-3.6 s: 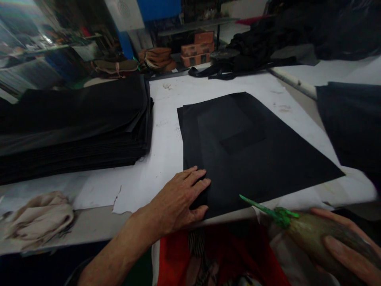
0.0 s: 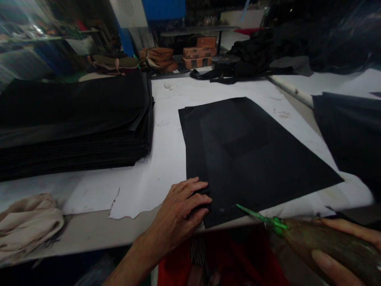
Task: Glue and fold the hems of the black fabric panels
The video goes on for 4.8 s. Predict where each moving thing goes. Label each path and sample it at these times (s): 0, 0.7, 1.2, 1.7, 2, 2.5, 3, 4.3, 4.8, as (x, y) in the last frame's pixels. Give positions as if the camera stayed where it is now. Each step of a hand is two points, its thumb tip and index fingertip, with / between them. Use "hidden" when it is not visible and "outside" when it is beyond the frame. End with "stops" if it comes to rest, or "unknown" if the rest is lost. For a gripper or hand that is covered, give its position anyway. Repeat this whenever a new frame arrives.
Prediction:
glue bottle with green nozzle: hidden hidden (230, 235) (143, 193) stops
black fabric panel: (245, 160) (245, 160) (245, 160) (250, 157) (249, 158) (253, 154) stops
left hand: (203, 209)/(212, 203) (201, 203)/(208, 187) outside/(212, 203) (144, 203)/(133, 185) (147, 204)/(129, 181) (168, 238)/(185, 230) (198, 211)/(220, 197) (206, 221)/(227, 214) (209, 221)/(226, 216)

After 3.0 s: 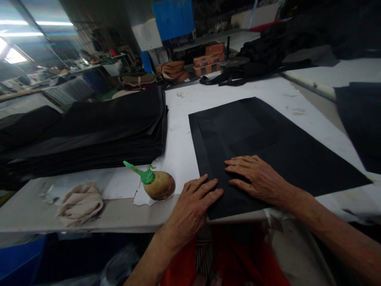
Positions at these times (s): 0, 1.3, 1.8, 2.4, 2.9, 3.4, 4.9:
left hand: (203, 204)/(223, 192) (210, 213)/(229, 208) (212, 213)/(228, 210) (216, 214)/(227, 211) (217, 217)/(228, 212) (210, 215)/(223, 218) (212, 214)/(228, 208)
right hand: (231, 180)/(224, 170) (234, 197)/(226, 171) (235, 203)/(226, 171) (235, 203)/(226, 172) (234, 201)/(225, 173) (235, 201)/(225, 172) (240, 199)/(228, 171)

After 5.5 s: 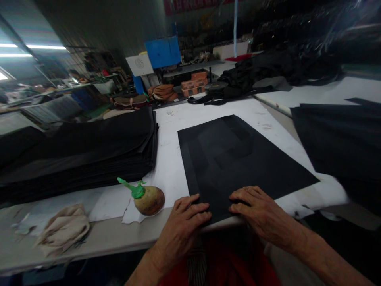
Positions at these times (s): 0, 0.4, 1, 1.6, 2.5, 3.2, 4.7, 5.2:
left hand: (196, 221)/(211, 218) (196, 221)/(212, 216) (198, 223)/(213, 215) (199, 225)/(214, 218) (211, 225)/(215, 222) (215, 228)/(220, 216) (209, 234)/(215, 228) unknown
right hand: (244, 209)/(228, 213) (247, 208)/(232, 212) (244, 209)/(223, 207) (244, 210)/(224, 209) (235, 220)/(224, 211) (239, 222)/(229, 211) (256, 236)/(243, 227) unknown

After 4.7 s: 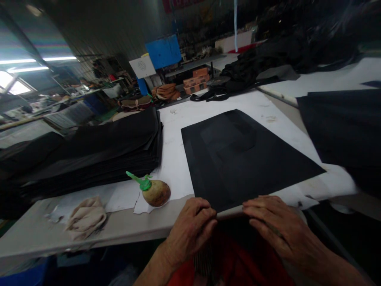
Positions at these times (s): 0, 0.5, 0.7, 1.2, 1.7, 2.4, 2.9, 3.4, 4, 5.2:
black fabric panel: (239, 159) (239, 159) (239, 159) (238, 158) (244, 158) (256, 151) (253, 151) (248, 153) (246, 152) (248, 150)

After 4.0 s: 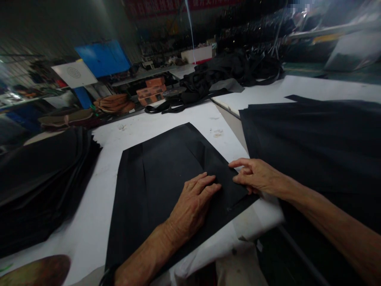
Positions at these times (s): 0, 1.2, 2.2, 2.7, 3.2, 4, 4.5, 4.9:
left hand: (209, 196)/(221, 188) (215, 228)/(217, 196) (214, 228)/(214, 205) (216, 230)/(217, 202) (216, 228)/(220, 200) (213, 224)/(224, 203) (213, 224)/(224, 203) (214, 225)/(220, 204)
right hand: (234, 179)/(228, 169) (233, 179)/(228, 170) (232, 181)/(226, 172) (229, 182)/(225, 172) (231, 186)/(226, 176) (244, 171)/(237, 166) (256, 194)/(239, 194) (253, 211)/(235, 208)

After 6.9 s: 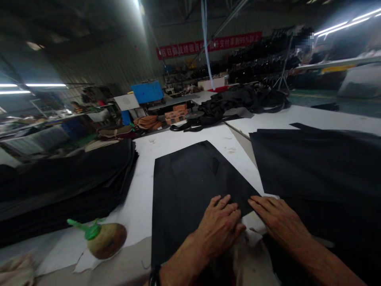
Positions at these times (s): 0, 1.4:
left hand: (245, 227)/(243, 215) (158, 201)/(152, 195)
right hand: (269, 214)/(248, 202) (243, 179)/(244, 181)

